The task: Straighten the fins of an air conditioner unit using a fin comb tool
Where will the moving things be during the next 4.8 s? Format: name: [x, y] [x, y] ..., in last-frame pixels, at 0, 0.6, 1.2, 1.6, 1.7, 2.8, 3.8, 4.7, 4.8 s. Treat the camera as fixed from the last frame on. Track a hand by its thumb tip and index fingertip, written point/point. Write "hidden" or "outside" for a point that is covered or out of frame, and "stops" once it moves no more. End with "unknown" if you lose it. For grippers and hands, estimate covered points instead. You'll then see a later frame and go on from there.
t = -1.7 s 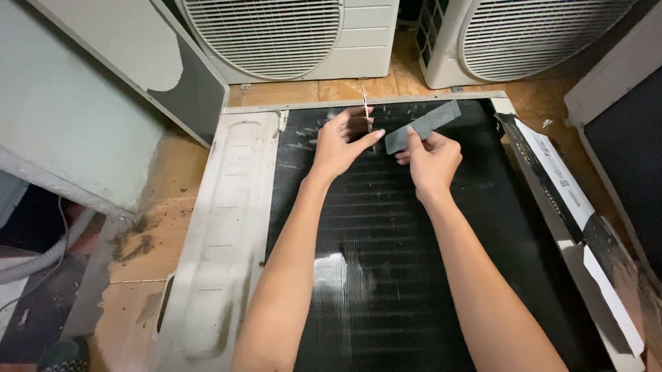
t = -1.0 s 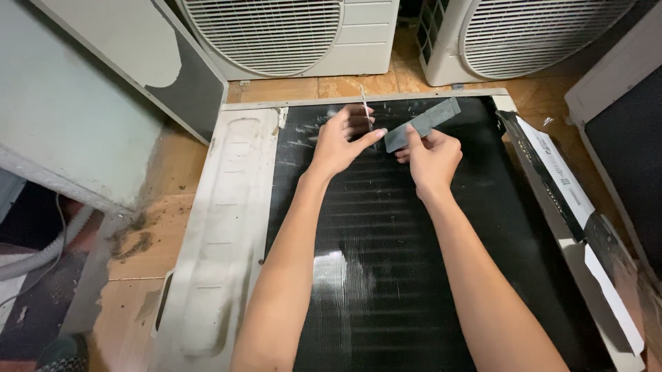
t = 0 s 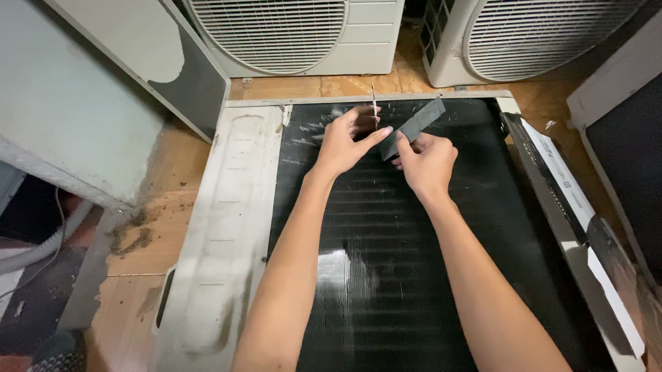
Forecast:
grey rectangular metal strip: [413, 127] [402, 118] [417, 125] [414, 127] [413, 127] [428, 120] stops
left hand: [390, 131]/[381, 109] [389, 121]/[380, 111] [388, 120]/[380, 111] [388, 117]/[379, 110] [388, 117]/[380, 110] [387, 114]/[381, 112] [400, 130]/[386, 109] [392, 126]/[382, 104] [389, 125]/[380, 102]
right hand: [399, 136]/[398, 154] [392, 134]/[393, 155] [406, 131]/[404, 157] [402, 132]/[400, 154] [399, 134]/[399, 154] [417, 121]/[413, 140] stops

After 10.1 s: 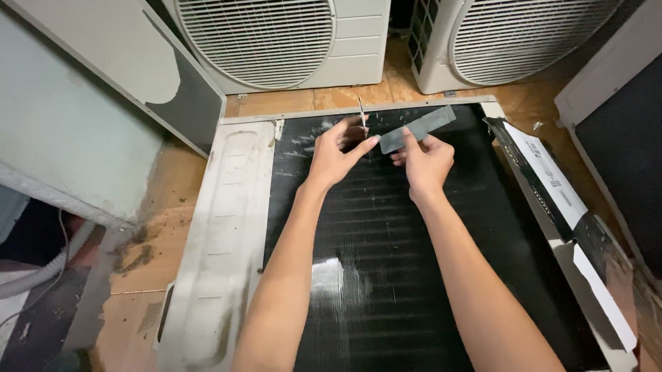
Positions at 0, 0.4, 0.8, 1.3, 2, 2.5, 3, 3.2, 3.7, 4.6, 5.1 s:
grey rectangular metal strip: [418, 129] [404, 130] [400, 129] [399, 129] [398, 129] [388, 125] [398, 127] [416, 125] [417, 130] stops
right hand: [403, 131]/[400, 141] [391, 139]/[391, 145] [387, 139]/[388, 143] [385, 139]/[387, 142] [386, 140]/[389, 142] [381, 141]/[392, 164] [384, 140]/[385, 161] [401, 129]/[401, 151] [404, 136]/[401, 151] stops

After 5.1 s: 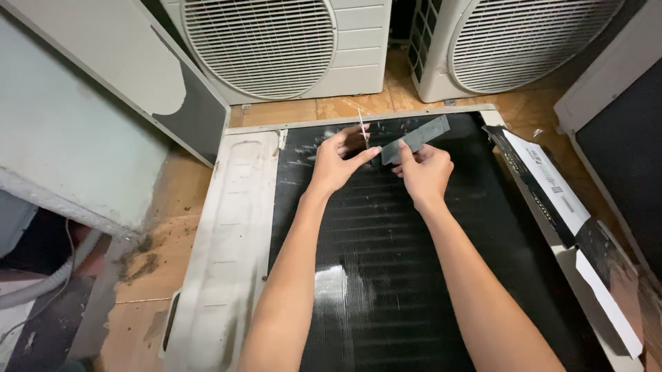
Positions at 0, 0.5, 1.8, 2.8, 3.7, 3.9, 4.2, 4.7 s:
left hand: [382, 153]/[371, 128] [387, 155]/[374, 132] [387, 155]/[374, 131] [374, 140]/[362, 120] stops

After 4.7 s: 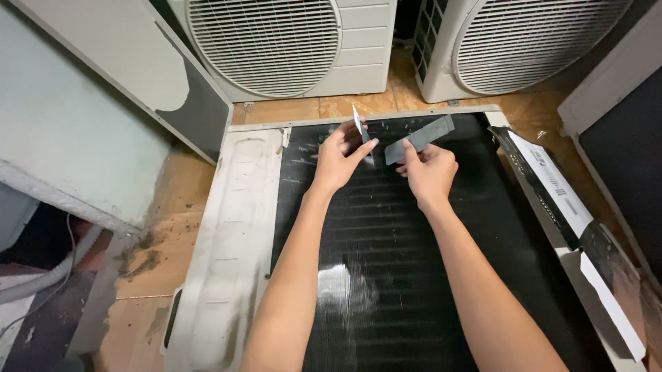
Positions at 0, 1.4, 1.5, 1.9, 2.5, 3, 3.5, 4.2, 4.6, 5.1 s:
left hand: [377, 142]/[365, 120] [380, 143]/[370, 122] [382, 142]/[372, 121] [380, 146]/[370, 124] [384, 146]/[371, 123] [381, 147]/[371, 125] [378, 147]/[372, 126] stops

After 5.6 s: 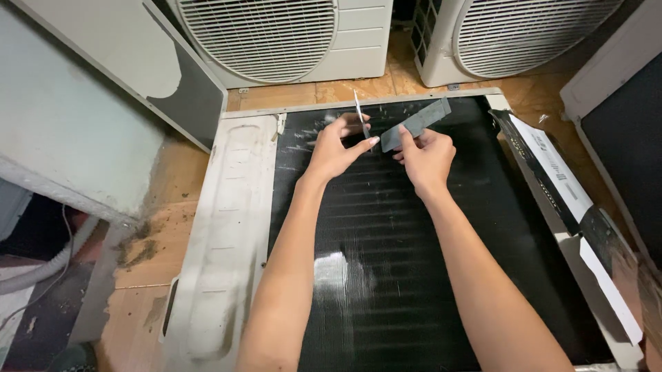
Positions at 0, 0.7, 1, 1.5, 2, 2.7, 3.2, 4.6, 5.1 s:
grey rectangular metal strip: [416, 125] [404, 130] [400, 129] [391, 121] [401, 122] [412, 125] [420, 123] [406, 129] [436, 125]
right hand: [400, 130]/[400, 149] [392, 139]/[391, 150] [390, 138]/[391, 154] [385, 136]/[395, 160] [387, 132]/[388, 154] [400, 130]/[399, 145] [407, 127]/[403, 138] [389, 138]/[388, 158] [421, 126]/[415, 141]

